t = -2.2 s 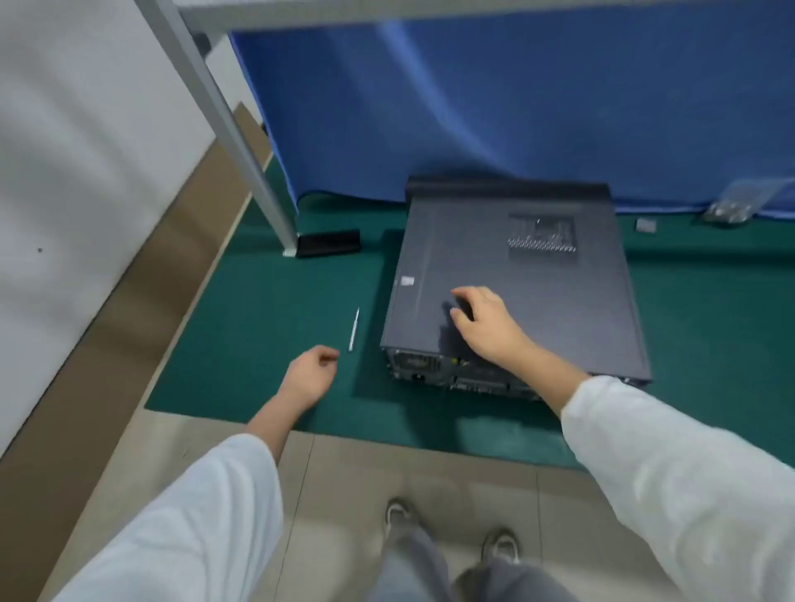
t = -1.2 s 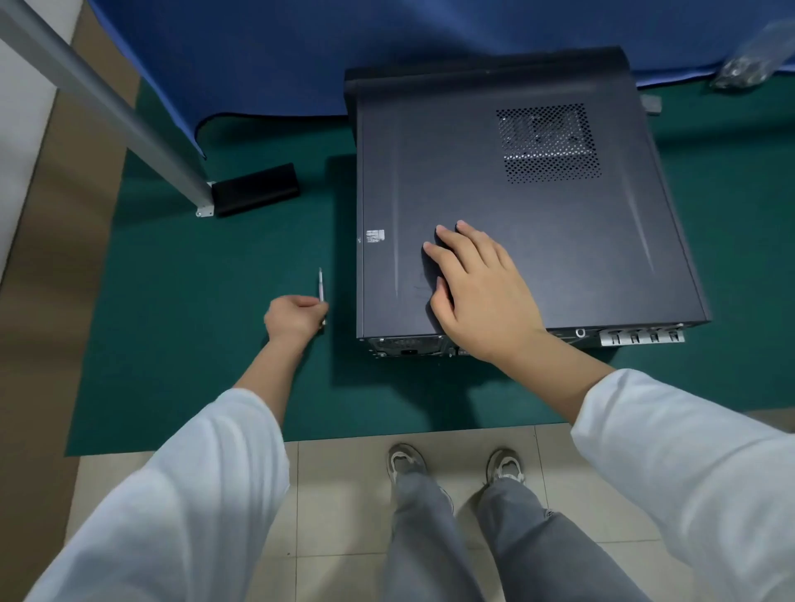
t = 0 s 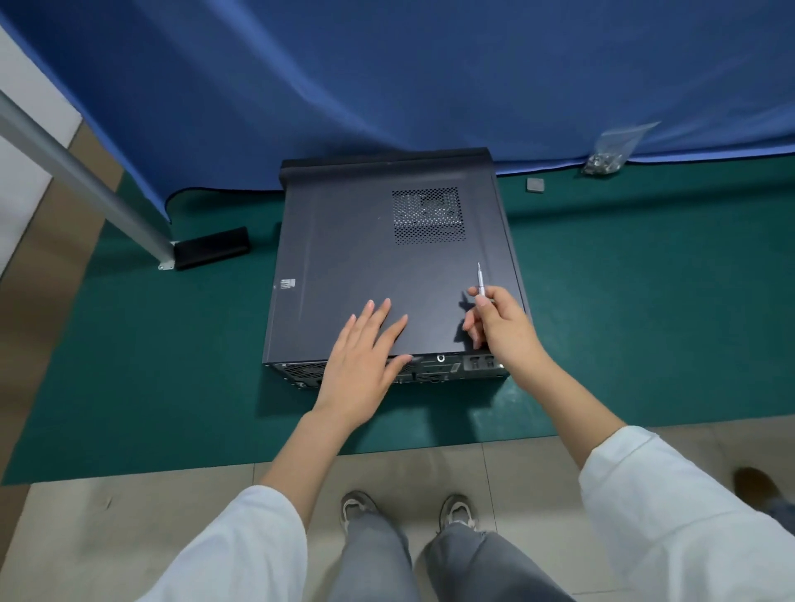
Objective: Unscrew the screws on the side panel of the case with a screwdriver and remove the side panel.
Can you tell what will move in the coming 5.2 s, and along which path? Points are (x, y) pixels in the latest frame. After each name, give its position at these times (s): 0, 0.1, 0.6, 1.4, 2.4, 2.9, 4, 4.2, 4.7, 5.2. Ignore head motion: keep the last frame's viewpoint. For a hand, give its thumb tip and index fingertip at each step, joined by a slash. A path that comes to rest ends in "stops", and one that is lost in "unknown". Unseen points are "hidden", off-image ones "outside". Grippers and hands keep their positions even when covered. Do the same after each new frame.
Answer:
slim silver screwdriver: (482, 295) (484, 297) (476, 303) (514, 374) (521, 377) (521, 394) (521, 393) (522, 392) (525, 396) (522, 399)
left hand: (409, 352)/(401, 313) (409, 351)/(402, 313) (401, 344)/(408, 328) (495, 356)/(501, 361) (521, 368)/(526, 360) (525, 360)/(516, 357) (524, 363)/(529, 364) (527, 364)/(529, 363) (530, 358)/(524, 362) (521, 362)/(525, 362)
right hand: (480, 295)/(466, 294) (481, 297)/(468, 290) (470, 299)/(463, 293) (512, 366)/(502, 356) (516, 369)/(521, 370) (506, 380)/(513, 385) (505, 383)/(518, 385) (506, 382)/(517, 385) (511, 381)/(509, 388) (513, 390)/(508, 391)

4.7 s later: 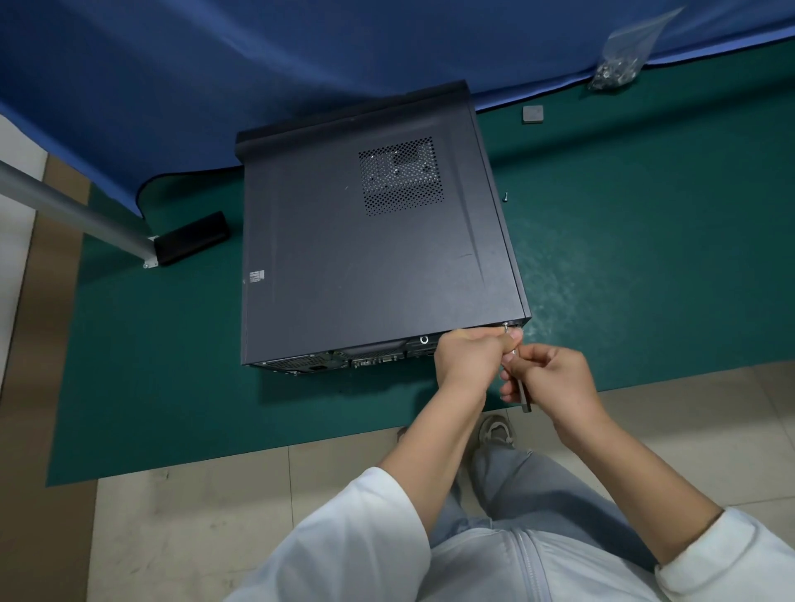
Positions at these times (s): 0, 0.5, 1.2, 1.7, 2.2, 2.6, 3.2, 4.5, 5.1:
slim silver screwdriver: (518, 372) (516, 375) (514, 373) (514, 375) (509, 374) (510, 373) (508, 376) (518, 359) (453, 279)
left hand: (522, 330)/(515, 335) (514, 334)/(518, 334) (510, 331)/(520, 336) (512, 333)/(522, 337) (514, 330)/(517, 336) (522, 332)/(512, 334) (520, 332)/(518, 337) (514, 322)/(524, 329) (408, 282)/(426, 282)
right hand: (503, 357)/(500, 365) (506, 366)/(499, 368) (501, 372)/(486, 372) (499, 367)/(488, 369) (493, 365)/(485, 370) (489, 373)/(500, 370) (492, 375)/(494, 377) (496, 365)/(494, 369) (418, 299)/(416, 286)

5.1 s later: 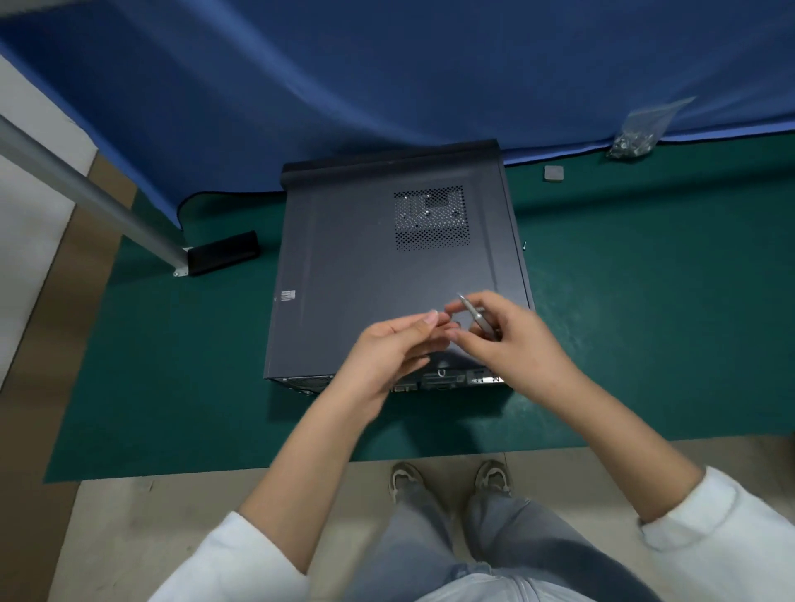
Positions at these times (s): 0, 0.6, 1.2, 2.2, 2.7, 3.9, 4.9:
slim silver screwdriver: (479, 319) (358, 256) (342, 210) (354, 205) (351, 199) (286, 274) (268, 283)
left hand: (437, 317)/(452, 319) (339, 267)/(358, 269) (272, 233)/(274, 237) (282, 246)/(281, 245) (265, 216)/(266, 209) (279, 278)/(285, 282) (387, 378)/(382, 302)
right hand: (445, 333)/(445, 321) (345, 273)/(336, 270) (348, 218)/(349, 215) (363, 215)/(369, 216) (360, 206)/(354, 200) (348, 239)/(344, 223) (382, 367)/(390, 298)

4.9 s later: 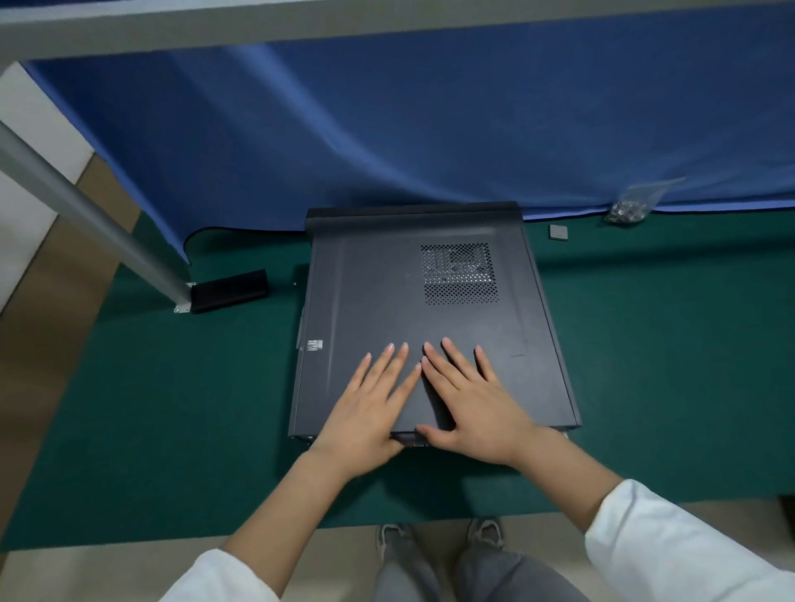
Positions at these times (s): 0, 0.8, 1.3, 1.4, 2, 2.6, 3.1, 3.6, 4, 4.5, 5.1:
dark gray vented side panel: (426, 320) (426, 320) (428, 316) (427, 316) (426, 317) (428, 317) (431, 325) (433, 322) (432, 321) (368, 311) (269, 310)
left hand: (418, 436)/(418, 358) (414, 420)/(417, 353) (421, 421)/(416, 353) (422, 434)/(409, 352) (396, 421)/(407, 354) (396, 420)/(407, 354) (386, 427)/(404, 362) (366, 379)/(334, 325) (319, 329)/(328, 342) (270, 274)/(279, 279) (224, 170)/(228, 176)
right hand: (417, 426)/(422, 352) (437, 420)/(425, 355) (435, 431)/(425, 358) (422, 434)/(420, 355) (424, 415)/(420, 354) (424, 417)/(420, 356) (421, 437)/(420, 366) (423, 442)/(388, 361) (429, 442)/(395, 356) (377, 450)/(355, 323) (209, 130)/(223, 171)

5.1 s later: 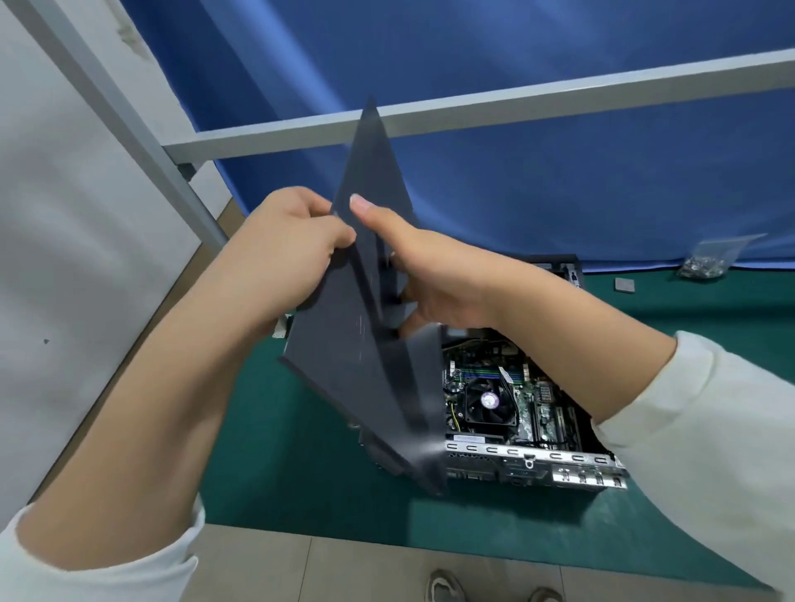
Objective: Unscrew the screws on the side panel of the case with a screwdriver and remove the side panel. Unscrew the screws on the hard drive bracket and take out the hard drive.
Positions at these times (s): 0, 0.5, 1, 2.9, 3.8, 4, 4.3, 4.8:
dark gray vented side panel: (370, 317) (416, 292) (397, 311) (289, 420) stops
desktop computer case: (484, 366) (484, 366) (484, 366) (484, 366) (484, 366) (485, 357) (486, 358) (498, 375)
left hand: (355, 228)/(355, 231) (454, 217)/(451, 234) (341, 345)/(343, 351) (333, 416)/(311, 393) (362, 369)/(368, 370) (393, 347)/(389, 346) (392, 350)/(383, 346) (396, 373)/(385, 371)
right hand: (349, 205)/(345, 228) (424, 220)/(420, 232) (459, 247)/(471, 234) (335, 429)/(360, 424) (378, 358)/(368, 342) (473, 390)/(475, 373) (499, 435)/(492, 392) (523, 475)/(494, 427)

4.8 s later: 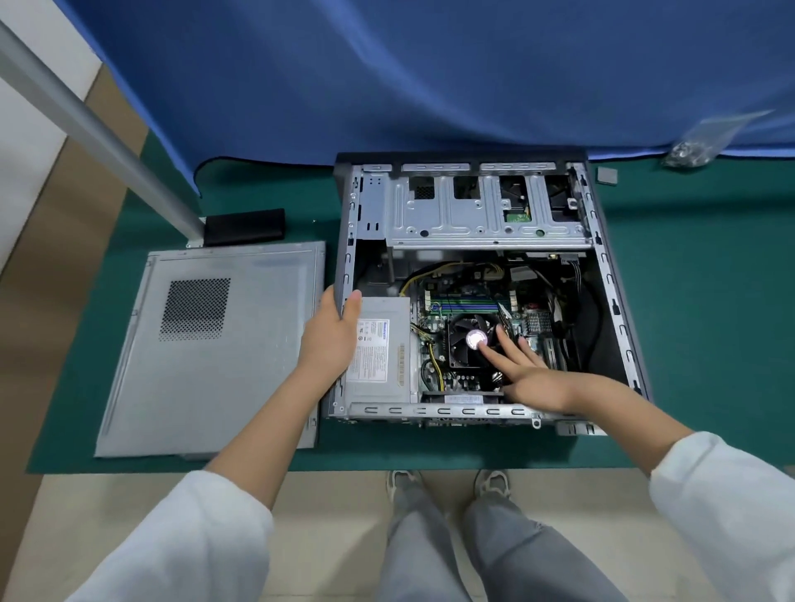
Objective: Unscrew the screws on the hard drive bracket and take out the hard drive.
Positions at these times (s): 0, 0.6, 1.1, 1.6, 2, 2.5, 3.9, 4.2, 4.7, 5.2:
slim silver screwdriver: hidden hidden hidden hidden (316, 256) (316, 256) (335, 262) (304, 225) (428, 198) (594, 161)
dark gray vented side panel: (217, 345) (217, 345) (217, 345) (222, 346) (219, 348) (197, 354) (216, 342) stops
left hand: (355, 289)/(340, 286) (325, 256)/(338, 262) (335, 264)/(332, 261) (318, 276)/(309, 248) (308, 273)/(295, 238) (295, 294)/(296, 255) (306, 279)/(307, 268) (310, 246)/(312, 261) (433, 216)/(430, 224) (501, 214)/(500, 202)
right hand: (502, 392)/(470, 343) (409, 223)/(392, 206) (394, 223)/(384, 200) (391, 221)/(382, 198) (393, 222)/(384, 199) (394, 225)/(385, 199) (394, 226)/(385, 199) (393, 225)/(383, 198) (436, 216)/(421, 202) (577, 170)/(572, 177)

